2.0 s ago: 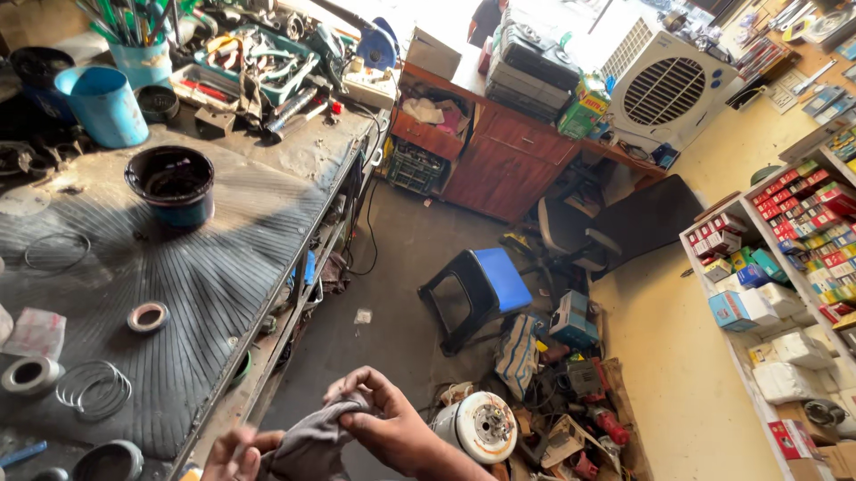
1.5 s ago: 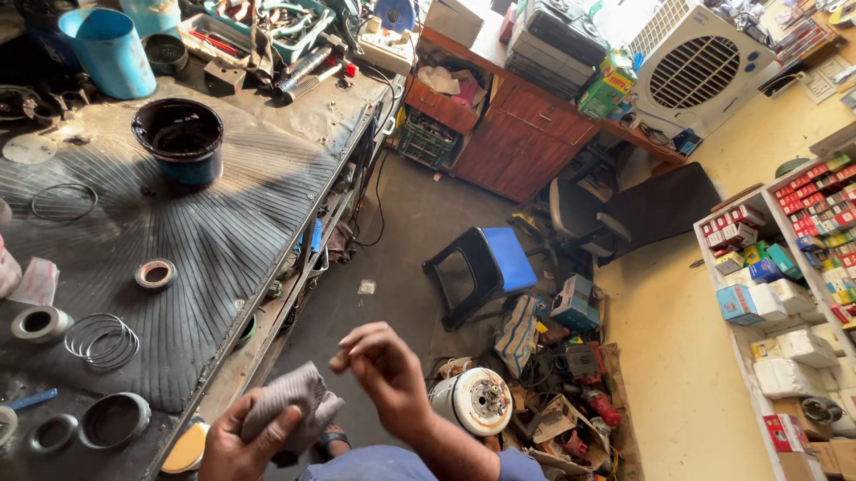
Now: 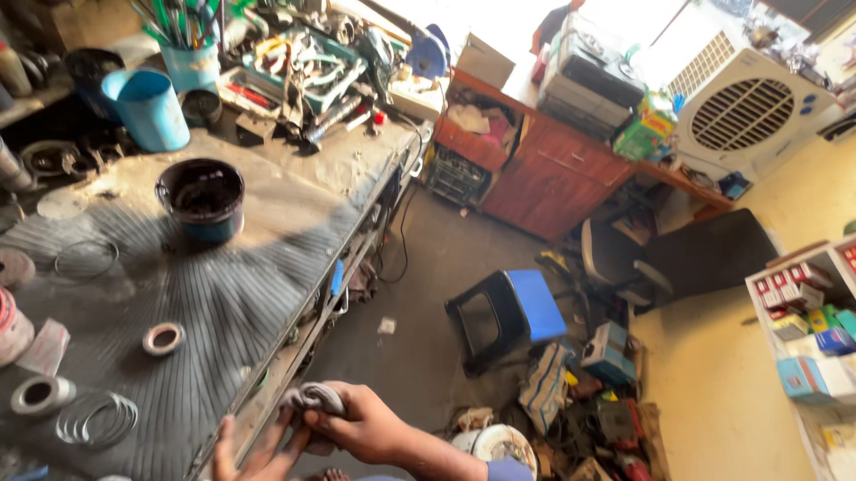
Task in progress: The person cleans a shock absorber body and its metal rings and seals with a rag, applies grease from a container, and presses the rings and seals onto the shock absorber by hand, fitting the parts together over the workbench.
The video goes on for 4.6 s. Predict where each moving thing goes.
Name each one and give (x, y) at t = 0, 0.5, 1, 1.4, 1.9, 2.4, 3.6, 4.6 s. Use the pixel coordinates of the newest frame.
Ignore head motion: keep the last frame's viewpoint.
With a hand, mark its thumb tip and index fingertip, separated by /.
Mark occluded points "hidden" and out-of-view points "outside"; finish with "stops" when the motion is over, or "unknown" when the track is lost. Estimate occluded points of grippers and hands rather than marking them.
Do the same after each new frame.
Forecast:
grey rag: (316, 400) (251, 409) outside outside outside hidden outside outside
left hand: (256, 417)/(289, 405) (244, 433)/(231, 417) outside outside outside unknown
right hand: (304, 416)/(293, 398) (268, 396)/(252, 382) (185, 399)/(181, 401) outside outside outside outside outside

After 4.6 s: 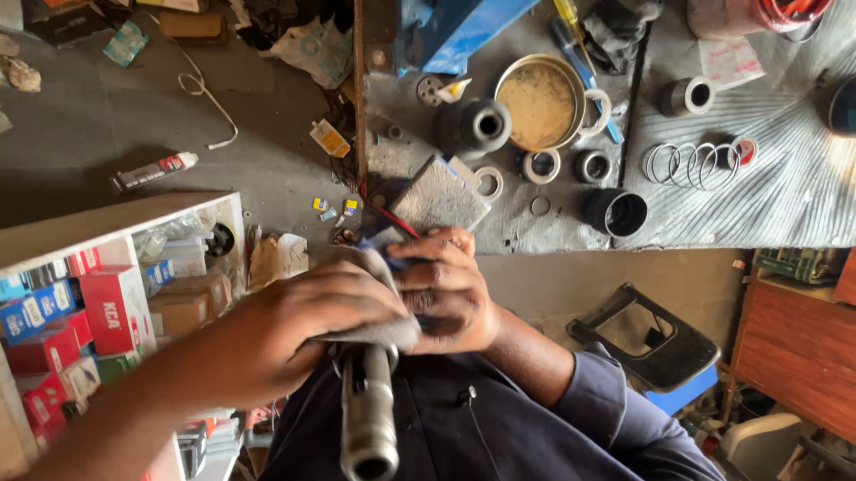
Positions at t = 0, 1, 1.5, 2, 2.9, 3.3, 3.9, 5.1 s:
grey rag: (374, 314) (352, 387) (434, 350) (423, 346) (280, 443) (332, 380) (282, 352) (267, 442)
metal vise handle: hidden hidden hidden hidden hidden hidden (314, 325) (356, 325)
left hand: (328, 343)/(399, 326) (351, 389)/(350, 367) (439, 341)/(395, 346) (446, 343)/(398, 327) (267, 423)/(267, 413) (301, 310)/(329, 314) (277, 268)/(279, 291) (280, 413)/(241, 426)
right hand: (387, 339)/(389, 299) (400, 348)/(395, 319) (444, 349)/(443, 335) (537, 346)/(537, 343) outside (343, 449)/(352, 427) outside/(360, 458) (412, 454)/(381, 442)

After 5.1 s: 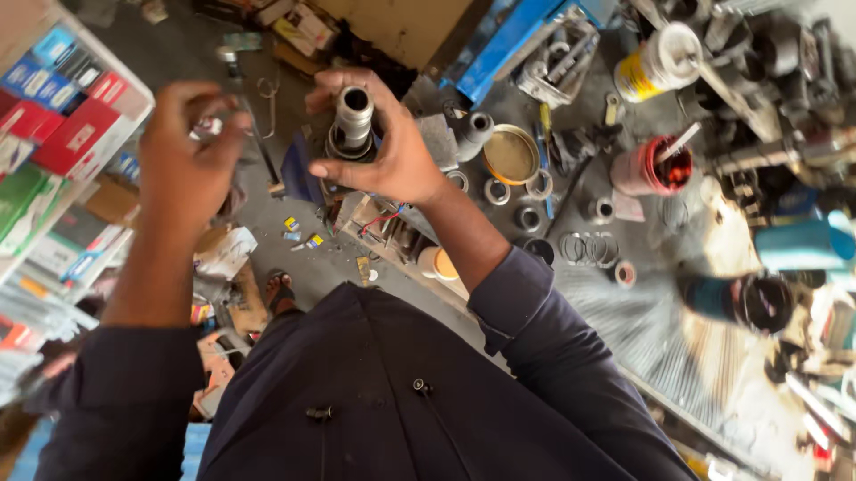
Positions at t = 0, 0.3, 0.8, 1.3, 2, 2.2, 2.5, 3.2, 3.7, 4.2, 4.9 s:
grey rag: (211, 134) (176, 298) (294, 241) (273, 201) (265, 129) (292, 106) (272, 124) (294, 132) (294, 140) (289, 150) (285, 162)
left hand: (239, 120)/(210, 103) (130, 263)/(154, 263) (305, 235)/(275, 222) (274, 178)/(262, 171) (300, 146)/(295, 73) (315, 151)/(314, 66) (309, 153)/(308, 83) (309, 165)/(330, 118) (320, 166)/(324, 129) (323, 165)/(334, 116) (325, 164)/(315, 137)
right hand: (317, 169)/(326, 93) (317, 156)/(337, 73) (373, 228)/(416, 156) (368, 215)/(370, 201) (348, 172)/(424, 109) (337, 179)/(401, 111) (342, 178)/(382, 133) (356, 76)/(338, 69) (322, 37)/(330, 122) (340, 185)/(373, 147) (349, 184)/(367, 173)

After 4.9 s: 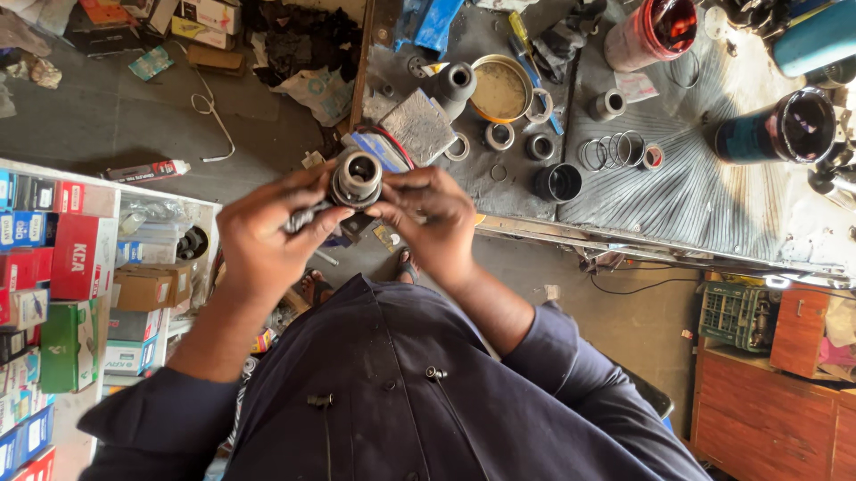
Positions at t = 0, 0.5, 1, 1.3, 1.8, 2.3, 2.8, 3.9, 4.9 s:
grey rag: (302, 216) (295, 195) (365, 247) (460, 231) (568, 244) (613, 242) (626, 193) (681, 135) (681, 135)
black cylindrical sleeve: (558, 183) (558, 183) (558, 183) (558, 183) (558, 183) (558, 183) (558, 183) (254, 165) (368, 194)
left hand: (347, 209)/(325, 187) (348, 219)/(300, 159) (391, 290)/(393, 270) (481, 333)/(495, 282) (621, 270)/(660, 225) (724, 252)/(708, 239) (723, 193)/(728, 201) (415, 214)/(317, 162) (373, 240)/(306, 131)
right hand: (374, 211)/(386, 193) (406, 189)/(459, 110) (385, 351)/(382, 315) (526, 235)/(494, 240) (661, 236)/(611, 217) (666, 206)/(755, 157) (710, 236)/(764, 175) (603, 161)/(655, 95) (366, 236)/(374, 122)

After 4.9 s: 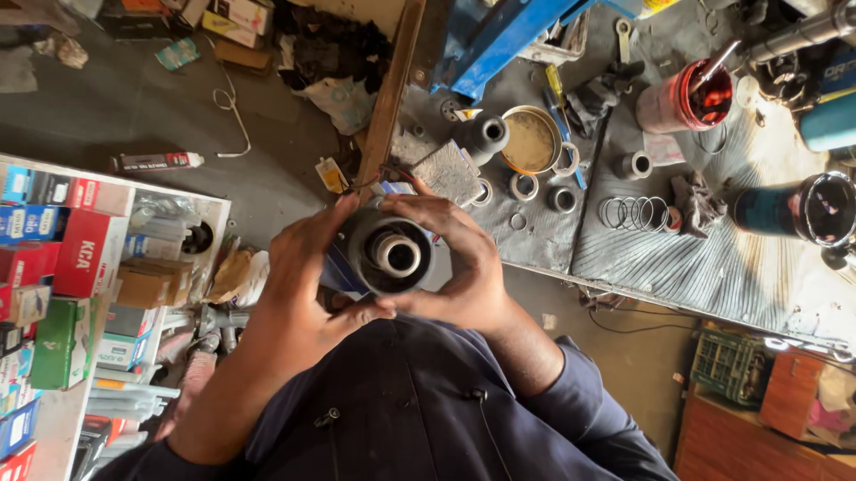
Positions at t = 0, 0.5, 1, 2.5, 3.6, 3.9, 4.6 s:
black cylindrical sleeve: (391, 251) (367, 282) (373, 270) (400, 265) (393, 249) stops
shiny metal ring: (523, 186) (523, 186) (523, 186) (523, 186) (523, 186) (523, 186) (494, 244)
left hand: (394, 310)/(342, 204) (401, 299)/(344, 218) (434, 291)/(369, 209) (436, 291)/(382, 210) (391, 293)/(382, 218) (358, 331)/(347, 310) (556, 277)/(552, 231)
right hand: (387, 308)/(409, 197) (434, 312)/(419, 200) (439, 327)/(415, 230) (437, 303)/(448, 253) (454, 265)/(453, 253) (542, 225)/(550, 210) (557, 268)/(559, 247)

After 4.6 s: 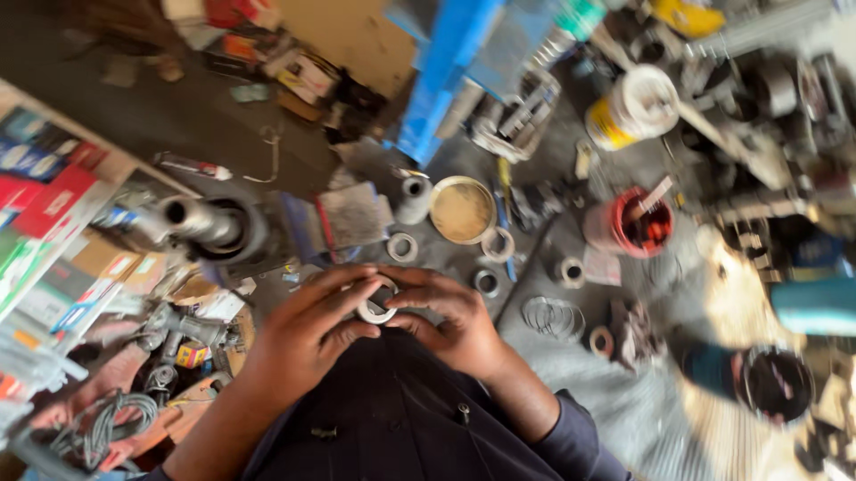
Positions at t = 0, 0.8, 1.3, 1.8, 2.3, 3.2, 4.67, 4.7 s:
grey rag: (633, 331) (633, 331) (633, 331) (633, 331) (633, 331) (633, 331) (555, 346) (534, 346)
shiny metal ring: (377, 299) (254, 232) (263, 255) (271, 254) hidden hidden hidden hidden
wire coil spring: (552, 318) (552, 318) (552, 318) (552, 318) (552, 318) (552, 318) (461, 326) (458, 327)
left hand: (376, 330)/(373, 274) (137, 249)/(64, 171) (147, 248)/(156, 184) (133, 238)/(154, 183) (117, 251)/(130, 177) (319, 352)/(350, 334) (468, 362)/(467, 361) (466, 360)/(468, 360)
right hand: (392, 326)/(390, 300) (165, 280)/(183, 196) (169, 275)/(206, 211) (177, 268)/(214, 224) (188, 302)/(248, 231) (534, 346)/(558, 340) (605, 426)/(604, 389) (563, 426)/(571, 396)

